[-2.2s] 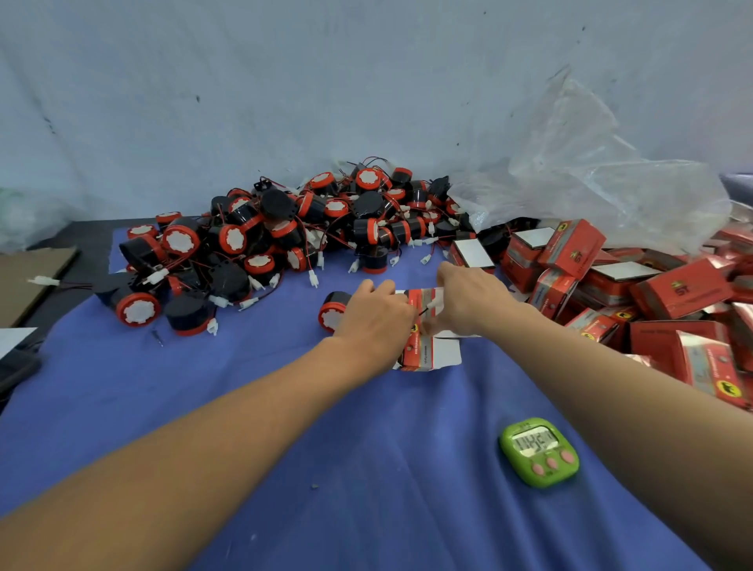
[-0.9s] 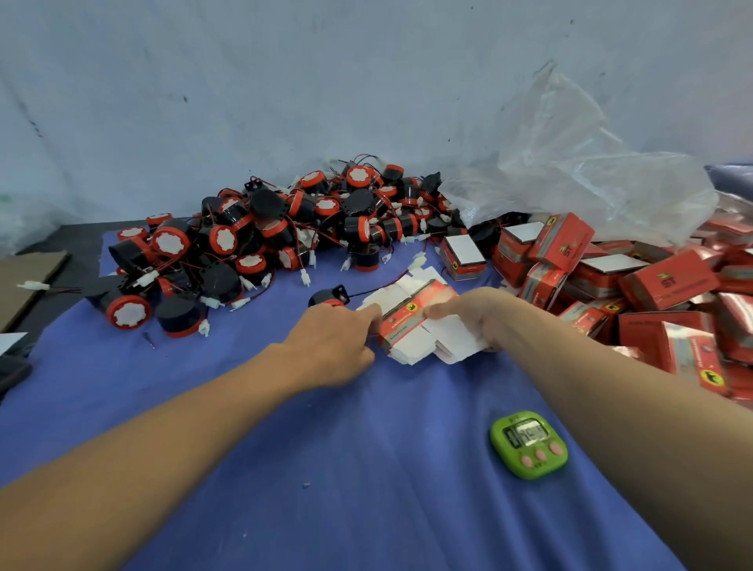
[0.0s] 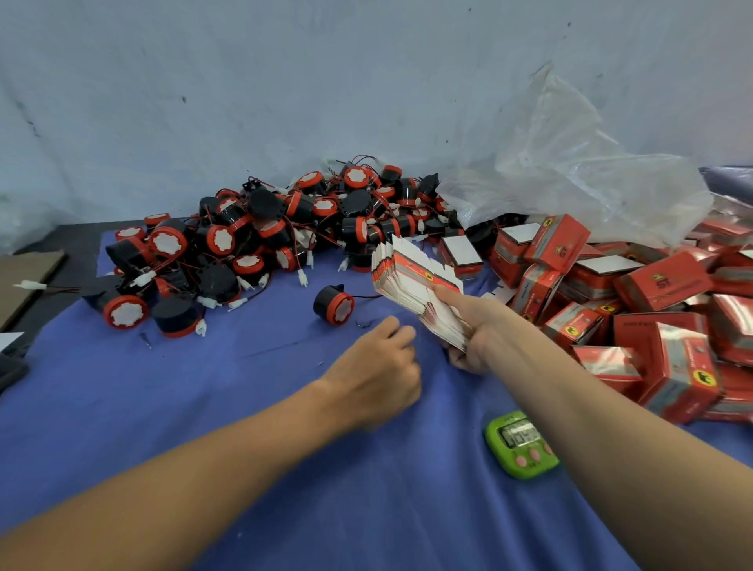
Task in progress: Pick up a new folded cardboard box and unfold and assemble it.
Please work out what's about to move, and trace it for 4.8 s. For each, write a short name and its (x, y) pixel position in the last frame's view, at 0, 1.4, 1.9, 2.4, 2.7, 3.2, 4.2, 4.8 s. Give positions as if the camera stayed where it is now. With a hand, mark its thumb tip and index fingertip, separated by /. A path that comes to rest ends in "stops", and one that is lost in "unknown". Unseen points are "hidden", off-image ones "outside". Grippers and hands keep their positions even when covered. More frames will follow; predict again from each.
stack of flat red and white cartons: (419, 288) (435, 289) (426, 284) (403, 295) (424, 308) (420, 315) stops
red and white cardboard box: hidden hidden (384, 314) (351, 339) (345, 342) (274, 354) (269, 324) (267, 335)
left hand: (408, 371)/(388, 385) (395, 332)/(382, 354) (375, 335)/(386, 319) (333, 315)/(334, 320) (300, 327)/(313, 337) (230, 333)/(235, 341) (242, 308)/(267, 299) (257, 307)/(270, 312)
right hand: (429, 291)/(435, 313) (462, 269)/(473, 282) (451, 275)/(449, 277) (427, 290)/(427, 316) (453, 297)/(452, 294) (337, 330)/(333, 316) (251, 381)/(272, 309) (258, 378)/(262, 335)

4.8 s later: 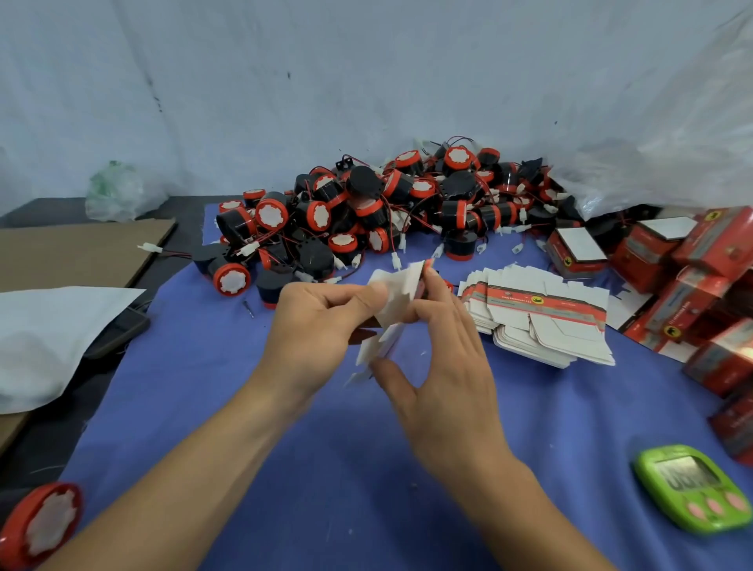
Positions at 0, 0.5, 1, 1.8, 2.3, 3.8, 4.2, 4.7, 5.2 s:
red and white cardboard box: (391, 316) (382, 333) (399, 333) (399, 335) (408, 338) (407, 351) (407, 356) (414, 368) (406, 360)
left hand: (383, 284)/(397, 291) (370, 290)/(375, 292) (393, 320)/(398, 298) (382, 314)/(387, 291) (369, 300)/(402, 302) (388, 338)/(405, 311) (374, 310)/(411, 319) (397, 328)/(417, 343) (392, 322)/(417, 326)
right hand: (374, 361)/(388, 315) (393, 349)/(407, 354) (407, 329)/(440, 335) (420, 345)/(403, 318) (445, 303)/(404, 314) (443, 316)/(400, 309) (414, 340)/(403, 322) (429, 347)/(406, 335) (418, 350)/(404, 336)

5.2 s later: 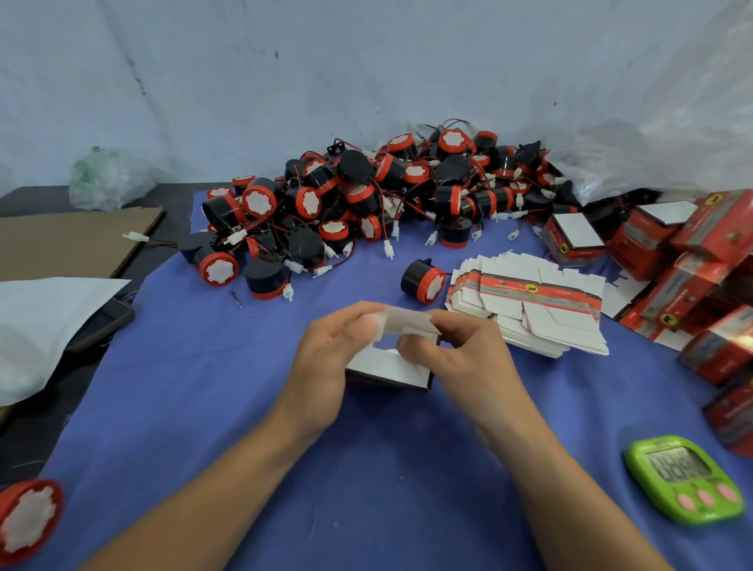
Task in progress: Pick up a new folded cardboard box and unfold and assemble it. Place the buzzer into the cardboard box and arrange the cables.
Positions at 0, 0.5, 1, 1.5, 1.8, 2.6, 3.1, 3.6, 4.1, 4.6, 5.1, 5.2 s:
red and white cardboard box: (393, 351) (390, 341) (389, 354) (388, 357) (382, 350) (367, 339) (379, 340) (380, 341) (381, 342) (378, 345) (391, 347) (350, 324)
black and red buzzer with cable: (424, 281) (424, 281) (424, 281) (424, 281) (424, 281) (424, 281) (420, 280) (383, 283) (465, 213) (446, 367) (342, 341) (355, 350)
left hand: (377, 313)/(405, 316) (375, 331)/(395, 305) (372, 345)/(398, 313) (381, 348)/(388, 318) (353, 308)/(378, 306) (347, 345)/(362, 303) (364, 333)/(369, 317) (363, 332)/(368, 314) (360, 333)/(366, 319) (358, 335)/(371, 322) (374, 353)/(376, 317) (377, 351)/(386, 313)
right hand: (405, 341)/(392, 326) (408, 333)/(405, 303) (403, 335)/(394, 327) (390, 344)/(386, 333) (401, 333)/(379, 326) (407, 374)/(383, 372) (418, 303)/(430, 261) (394, 298)/(383, 274) (477, 216)/(453, 224) (444, 356)/(448, 318) (342, 379)/(355, 307) (356, 380)/(355, 315)

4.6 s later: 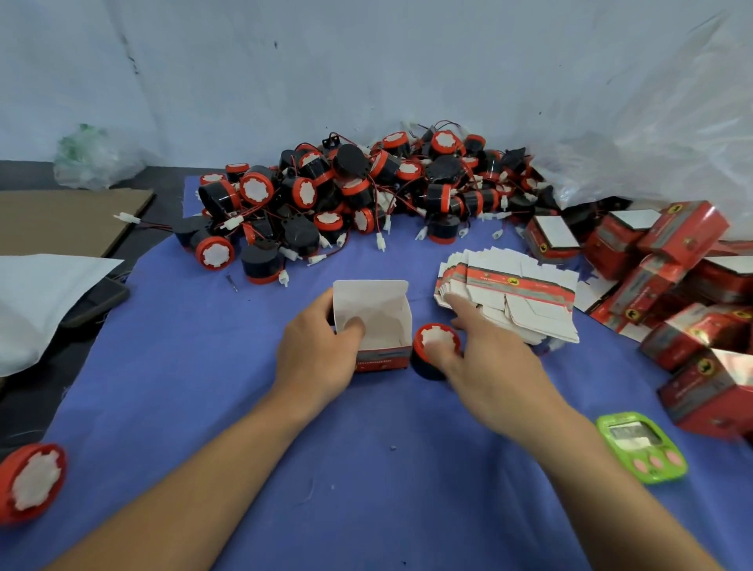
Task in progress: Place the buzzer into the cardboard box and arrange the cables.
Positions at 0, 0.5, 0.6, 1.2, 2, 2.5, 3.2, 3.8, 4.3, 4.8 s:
red and white cardboard box: (374, 327) (387, 329) (349, 307) (368, 337) (381, 330) stops
black and red buzzer with cable: (435, 350) (349, 317) (358, 328) (356, 341) (374, 335) stops
left hand: (355, 318)/(368, 306) (370, 335)/(374, 300) (373, 333)/(384, 297) (362, 324)/(385, 300) (385, 327)/(379, 303) stops
right hand: (434, 340)/(438, 305) (345, 353)/(360, 287) (355, 357)/(357, 297) (381, 328)/(367, 325) (423, 305)/(424, 263) (408, 315)/(404, 320) (409, 323)/(401, 347) (417, 321)/(392, 310) (420, 325)/(395, 303) (414, 328)/(398, 305)

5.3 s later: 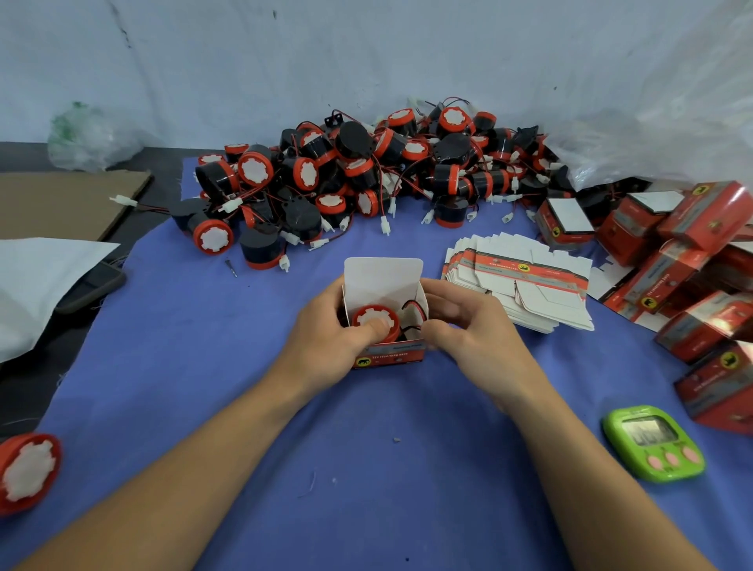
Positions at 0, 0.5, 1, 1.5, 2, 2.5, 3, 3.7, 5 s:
red and white cardboard box: (386, 317) (392, 318) (382, 297) (388, 298) (386, 297) (389, 300) (395, 312) (381, 318) (390, 318)
left hand: (388, 319)/(381, 286) (383, 304)/(331, 235) (400, 326)/(410, 289) (398, 320)/(404, 323) (405, 341)/(409, 340) (406, 362)/(418, 356) (392, 341)/(417, 302) (353, 294)/(341, 238) (399, 305)/(389, 290)
right hand: (432, 331)/(400, 290) (422, 301)/(408, 293) (419, 321)/(401, 292) (416, 336)/(397, 300) (420, 325)/(395, 297) (421, 343)/(394, 301) (417, 309)/(406, 304) (400, 334)/(397, 309) (423, 315)/(395, 309)

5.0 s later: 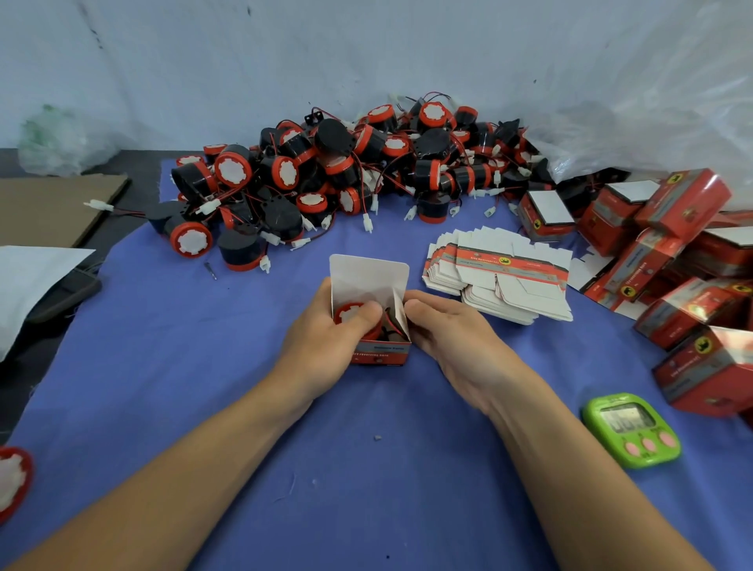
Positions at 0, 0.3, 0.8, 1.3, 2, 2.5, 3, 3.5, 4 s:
red and white cardboard box: (371, 316) (369, 315) (365, 316) (367, 312) (369, 317) (369, 318) (371, 317) (377, 299) (374, 301)
left hand: (378, 302)/(369, 288) (399, 311)/(368, 290) (378, 317)/(360, 291) (372, 321)/(370, 286) (366, 323)/(370, 290) (377, 318)/(371, 291) (367, 326)/(373, 292) (386, 308)/(386, 299) (384, 338)/(401, 324)
right hand: (403, 312)/(375, 307) (392, 308)/(372, 303) (384, 328)/(369, 297) (376, 316)/(374, 302) (381, 336)/(369, 298) (385, 343)/(368, 295) (380, 342)/(378, 283) (400, 341)/(381, 301) (414, 349)/(377, 303)

